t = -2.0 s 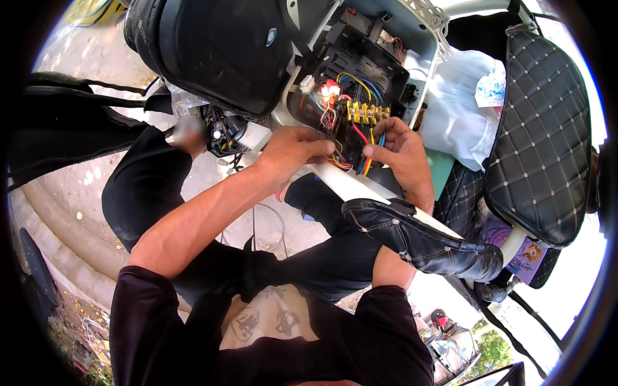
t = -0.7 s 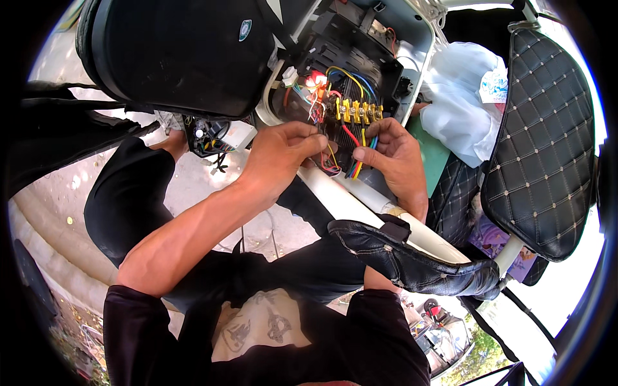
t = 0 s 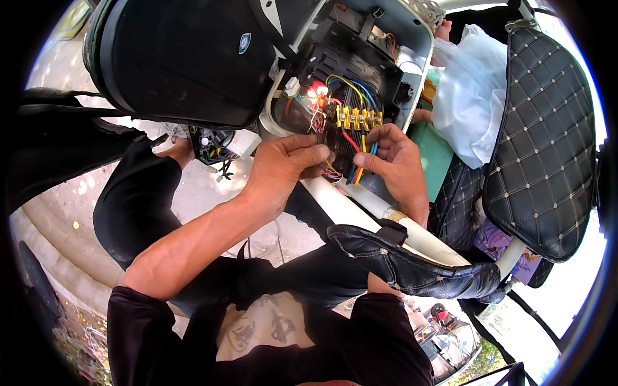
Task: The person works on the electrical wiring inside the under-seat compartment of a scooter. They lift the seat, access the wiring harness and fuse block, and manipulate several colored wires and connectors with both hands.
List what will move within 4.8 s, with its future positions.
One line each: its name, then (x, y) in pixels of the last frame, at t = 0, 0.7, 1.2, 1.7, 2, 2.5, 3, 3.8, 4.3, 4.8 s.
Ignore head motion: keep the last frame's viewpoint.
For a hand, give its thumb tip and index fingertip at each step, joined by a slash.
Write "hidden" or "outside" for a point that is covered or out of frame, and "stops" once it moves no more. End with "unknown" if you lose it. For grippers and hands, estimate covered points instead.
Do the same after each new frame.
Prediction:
left hand: (322, 148)/(323, 145) (309, 147)/(315, 145) (303, 142)/(313, 142) (298, 143)/(310, 139) (301, 142)/(311, 139) (307, 141)/(313, 143) (309, 146)/(310, 142) (313, 148)/(312, 145) (319, 149)/(315, 148) (310, 150)/(314, 147)

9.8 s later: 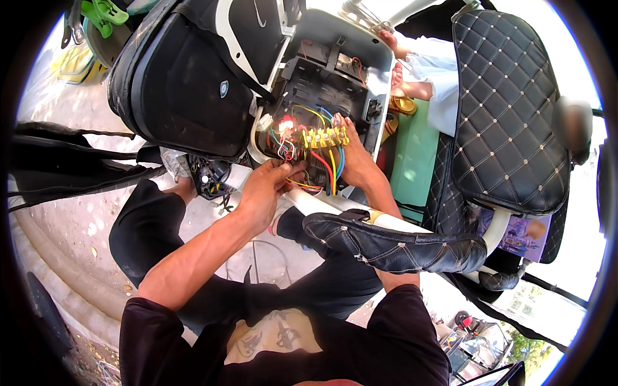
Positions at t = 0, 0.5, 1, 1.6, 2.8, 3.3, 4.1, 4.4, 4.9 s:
bundle of thin wires with red and white connectors: (287, 143) (286, 143) (286, 142) (288, 140) (288, 141) (288, 142) (289, 156) stops
left hand: (286, 166)/(294, 161) (286, 166)/(295, 163) (287, 167)/(295, 165) (293, 159)/(300, 160) (297, 164)/(305, 165) (282, 170)/(284, 169) (300, 106)/(303, 105) (301, 114)/(304, 111) (303, 115)/(310, 116)
right hand: (324, 152)/(322, 127) (324, 149)/(326, 123) (330, 142)/(333, 120) (375, 120)/(373, 108) (360, 124)/(356, 120) (341, 142)/(332, 126) (337, 146)/(333, 123) stops

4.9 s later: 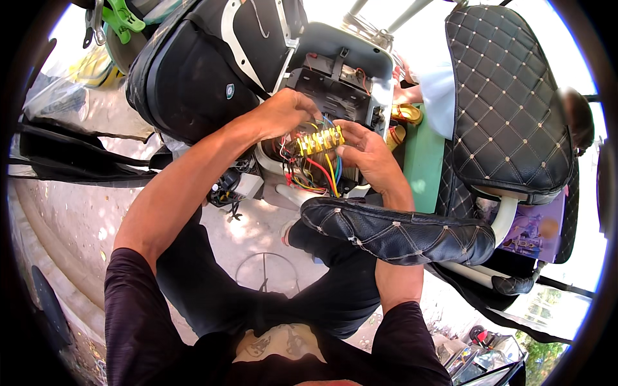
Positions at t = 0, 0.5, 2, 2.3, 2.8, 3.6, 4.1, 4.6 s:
left hand: (306, 121)/(313, 122) (303, 108)/(309, 106) (301, 120)/(304, 120) (299, 123)/(301, 123) (317, 120)/(317, 115) (315, 128)/(316, 127) (311, 129)/(313, 124) (310, 129)/(317, 127)

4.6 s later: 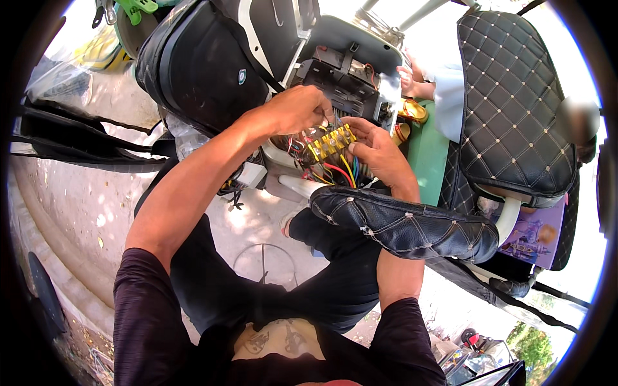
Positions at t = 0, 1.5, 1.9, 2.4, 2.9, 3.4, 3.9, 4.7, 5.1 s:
small metal socket wrench: hidden hidden hidden hidden hidden hidden (311, 126) (338, 120) (339, 120)
left hand: (320, 120)/(325, 119) (320, 117)/(326, 117) (319, 114)/(330, 109) (239, 183)/(237, 182) (249, 157)/(248, 155) (246, 164)/(248, 159) (307, 128)/(296, 130) (333, 135)/(324, 129) (328, 135)/(325, 128)
right hand: (352, 149)/(341, 123) (353, 148)/(344, 122) (355, 143)/(347, 124) (355, 138)/(348, 122) (350, 144)/(341, 127) (344, 140)/(338, 123) (347, 137)/(340, 121) stops

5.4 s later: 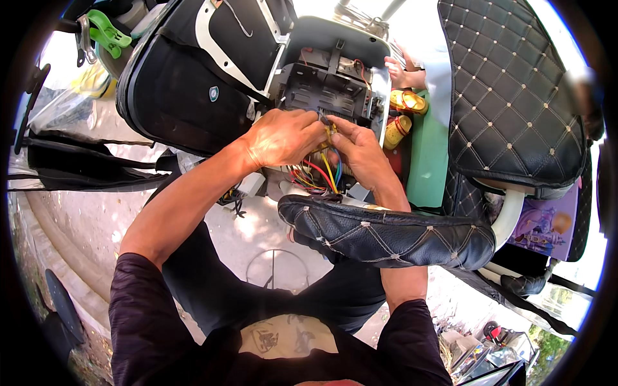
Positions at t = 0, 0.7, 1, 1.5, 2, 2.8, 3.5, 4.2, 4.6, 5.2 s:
yellow terminal block with thick colored wires: (325, 138) (313, 139) (317, 139) (314, 142) (311, 142) (320, 141) (324, 139) (330, 140) (315, 138) (319, 139)
small metal socket wrench: (323, 124) (303, 99) (311, 115) (311, 118) (309, 113) (326, 126) (327, 128) (330, 129) (309, 115) (320, 129)
left hand: (317, 140)/(310, 134) (304, 106)/(295, 107) (309, 121)/(308, 111) (305, 124)/(306, 116) (305, 123)/(304, 118) (319, 124)/(307, 125) (314, 136)/(308, 132) (318, 139)/(313, 131) (307, 117)/(293, 119) (310, 140)/(303, 136)
right hand: (332, 138)/(320, 122) (325, 142)/(320, 124) (326, 143)/(321, 124) (325, 143)/(320, 124) (323, 145)/(316, 125) (324, 145)/(318, 127) (321, 142)/(316, 124) (323, 145)/(318, 123) (325, 142)/(323, 120) (336, 123)/(321, 130)

